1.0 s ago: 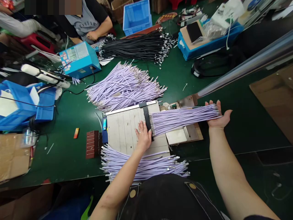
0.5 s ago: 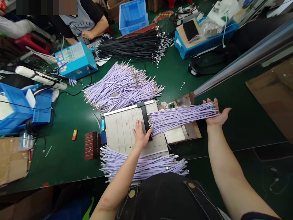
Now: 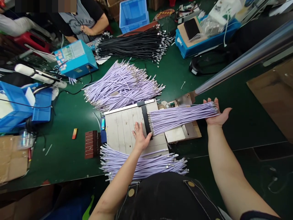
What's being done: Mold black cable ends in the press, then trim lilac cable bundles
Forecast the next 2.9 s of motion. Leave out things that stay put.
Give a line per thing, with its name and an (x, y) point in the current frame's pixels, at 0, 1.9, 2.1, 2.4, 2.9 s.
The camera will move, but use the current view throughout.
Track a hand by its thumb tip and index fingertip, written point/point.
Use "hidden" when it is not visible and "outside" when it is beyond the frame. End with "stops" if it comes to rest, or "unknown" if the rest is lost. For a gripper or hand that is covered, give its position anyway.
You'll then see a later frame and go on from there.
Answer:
lilac cable bundle: (183, 116) (179, 117) (176, 117) (176, 117) (180, 117)
guillotine cutter blade arm: (250, 62) (239, 78) (230, 84) (221, 90) (171, 75)
left hand: (150, 133)/(141, 122) (167, 124)/(156, 112) (167, 124)/(156, 111) (167, 124)/(156, 111) (174, 126)/(170, 108)
right hand: (230, 106)/(218, 99) outside/(267, 129) unknown

